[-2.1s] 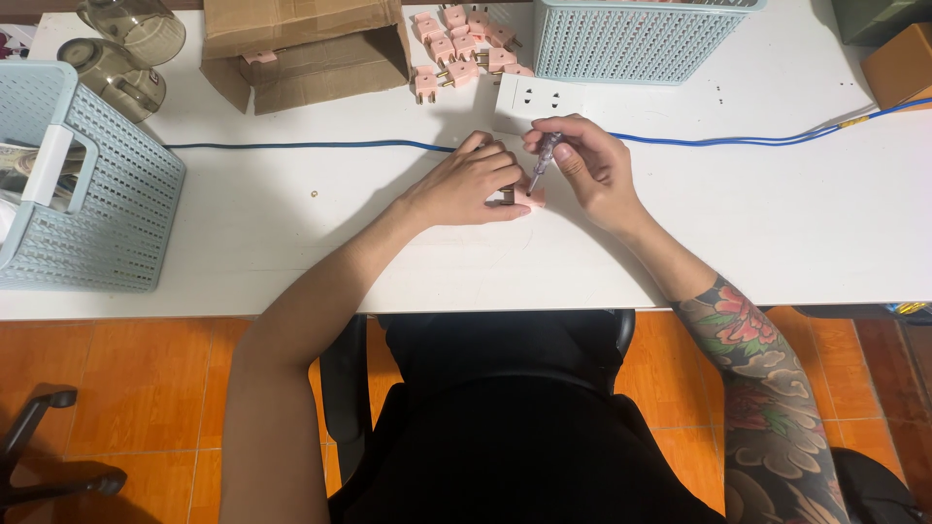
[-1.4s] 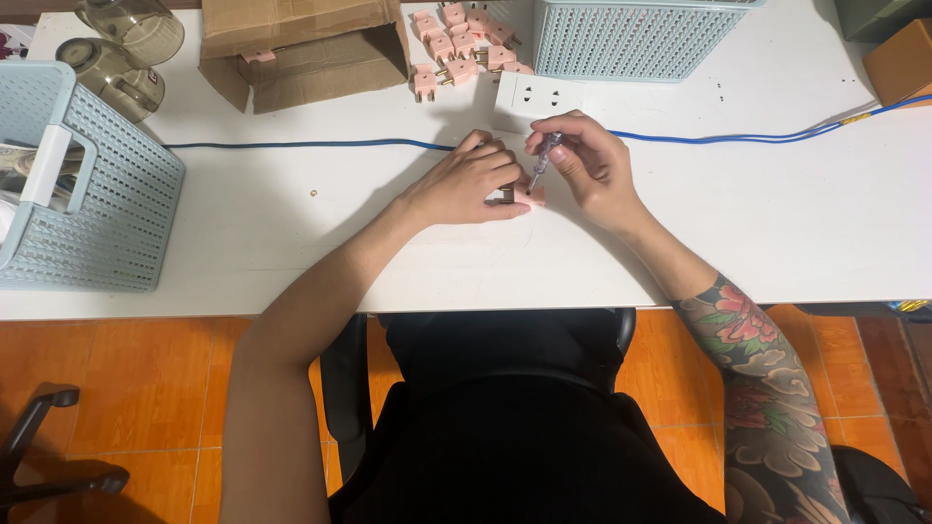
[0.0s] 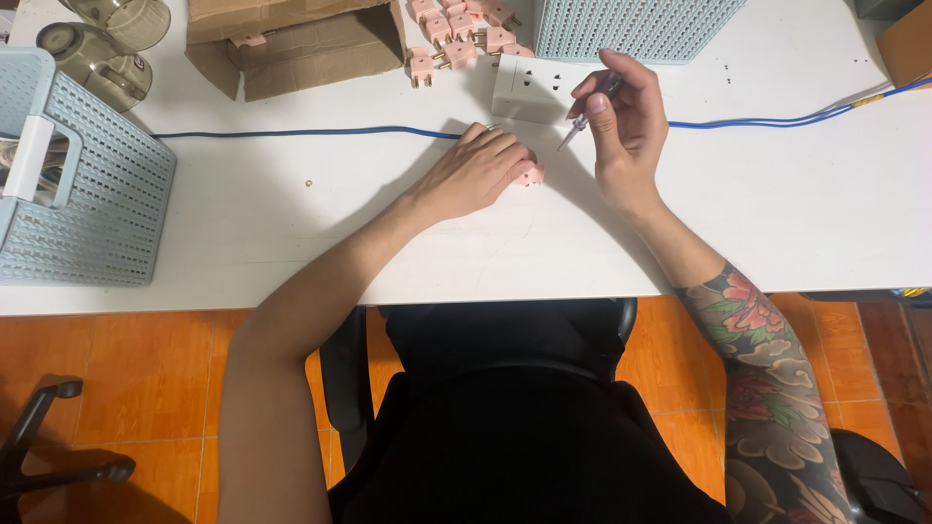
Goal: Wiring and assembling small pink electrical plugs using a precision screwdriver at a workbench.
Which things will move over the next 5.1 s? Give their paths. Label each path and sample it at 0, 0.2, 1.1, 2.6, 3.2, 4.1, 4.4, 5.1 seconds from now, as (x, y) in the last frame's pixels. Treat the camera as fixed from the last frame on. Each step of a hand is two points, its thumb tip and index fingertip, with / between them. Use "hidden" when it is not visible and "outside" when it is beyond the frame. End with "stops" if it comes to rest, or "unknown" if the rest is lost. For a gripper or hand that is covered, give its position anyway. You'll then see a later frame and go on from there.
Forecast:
clear precision screwdriver: (590, 111) (607, 98) (569, 178) (550, 166) (558, 164) (572, 137) (587, 142) (586, 103)
pink plug body with prongs: (530, 176) (530, 171) (498, 133) (512, 161) (505, 173) (500, 174) stops
pink plug cover: (533, 178) (533, 172) (500, 136) (512, 155) (508, 169) (529, 132) (544, 140) (544, 155)
left hand: (523, 165)/(520, 167) (525, 155)/(517, 163) (481, 104)/(502, 113) (516, 164)/(519, 143) (494, 178)/(522, 125) (500, 203)/(514, 115) (507, 187)/(508, 142) (506, 174)/(490, 165)
right hand: (597, 97)/(603, 58) (597, 90)/(605, 43) (538, 187)/(520, 187) (511, 175)/(526, 154) (518, 191)/(517, 151) (528, 158)/(540, 115) (547, 161)/(557, 131) (566, 112)/(560, 76)

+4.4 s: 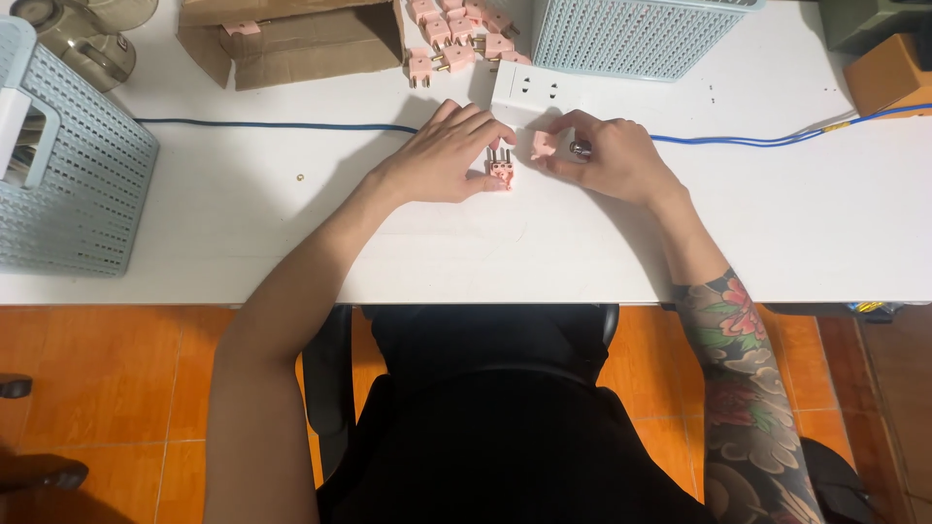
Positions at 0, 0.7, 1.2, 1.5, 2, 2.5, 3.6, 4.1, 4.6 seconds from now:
clear precision screwdriver: (584, 148) (588, 110) (562, 122) (551, 130) (552, 131) (553, 130) (544, 136) (535, 145) (531, 146)
left hand: (505, 189)/(507, 144) (505, 176)/(488, 167) (514, 191)/(513, 171) (514, 190)/(512, 172) (516, 190)/(508, 172) (516, 192)/(509, 172) (519, 193)/(502, 177) (514, 196)/(509, 181) (521, 195)/(497, 179)
right hand: (544, 165)/(555, 137) (569, 118)/(564, 82) (561, 125)/(568, 86) (556, 128)/(560, 91) (555, 129)/(557, 89) (557, 131)/(556, 87) (549, 137)/(549, 100) (525, 152)/(531, 120) (533, 135)/(520, 106)

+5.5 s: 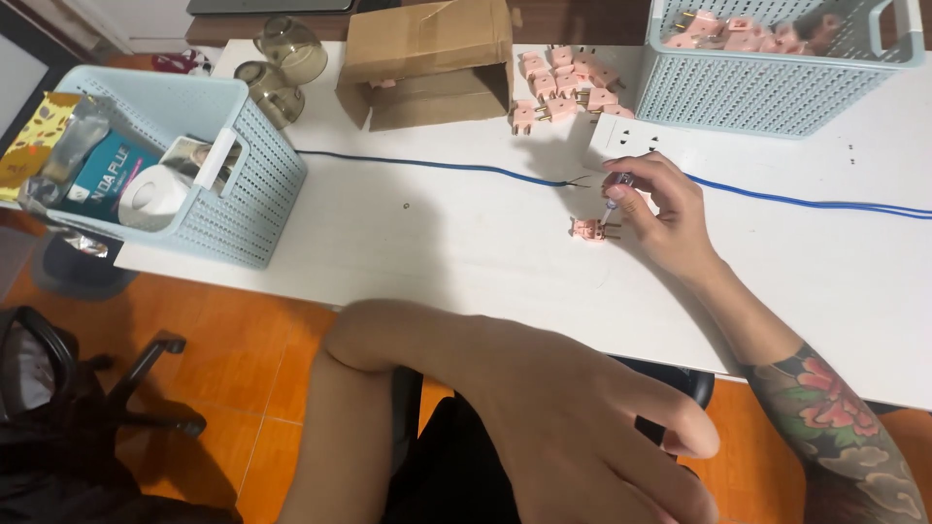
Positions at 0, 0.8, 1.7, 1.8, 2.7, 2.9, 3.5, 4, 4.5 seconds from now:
left hand: outside/(609, 518) outside/(620, 523) outside/(644, 523) outside/(646, 519) (661, 504)/(663, 491) (662, 502)/(663, 489) (666, 504)/(668, 492) (634, 489)/(636, 494) (569, 481)/(533, 466)

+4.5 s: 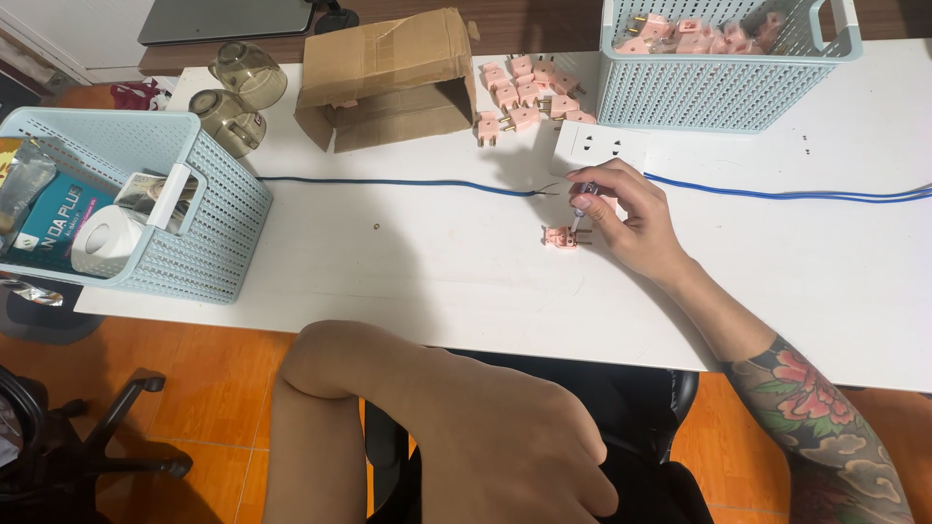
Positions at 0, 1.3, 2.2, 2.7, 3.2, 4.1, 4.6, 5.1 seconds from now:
left hand: (547, 507)/(510, 495) (525, 515)/(509, 486) (530, 509)/(519, 483) (554, 512)/(529, 495) (616, 519)/(526, 512) outside/(554, 500) (643, 520)/(539, 515) (573, 522)/(571, 511)

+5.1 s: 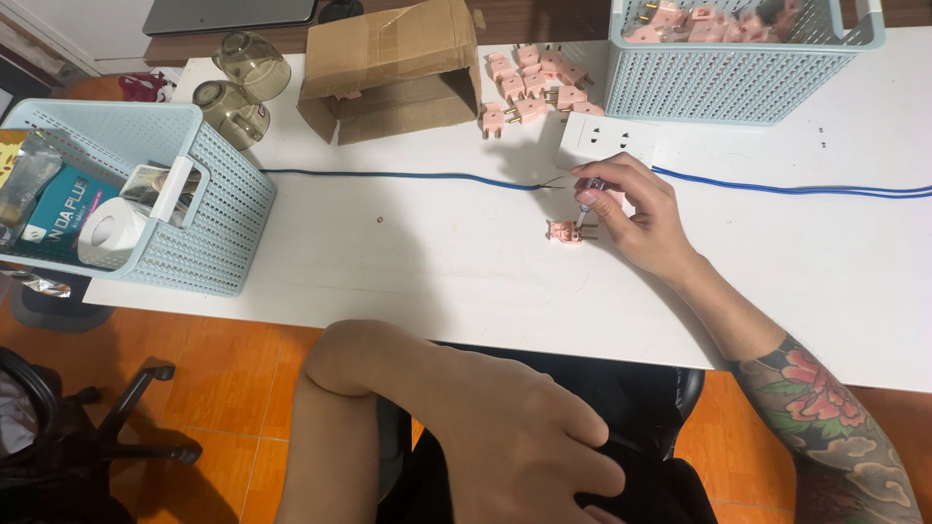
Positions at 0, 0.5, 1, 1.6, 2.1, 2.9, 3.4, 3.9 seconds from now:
left hand: (570, 518)/(568, 505) (524, 511)/(517, 483) (528, 511)/(511, 482) (531, 523)/(517, 488) (540, 515)/(529, 483) outside outside/(521, 491) outside/(545, 491)

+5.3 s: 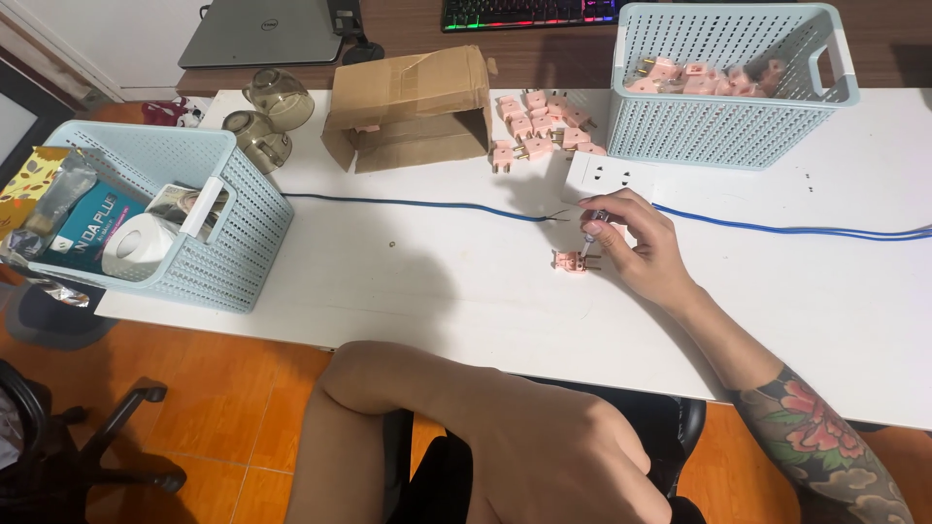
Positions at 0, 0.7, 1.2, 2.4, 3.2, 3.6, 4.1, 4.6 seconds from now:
left hand: (578, 510)/(573, 479) outside/(550, 504) outside/(551, 507) outside/(533, 490) outside/(563, 501) (610, 485)/(638, 468) (500, 369)/(509, 347) (496, 347)/(447, 369)

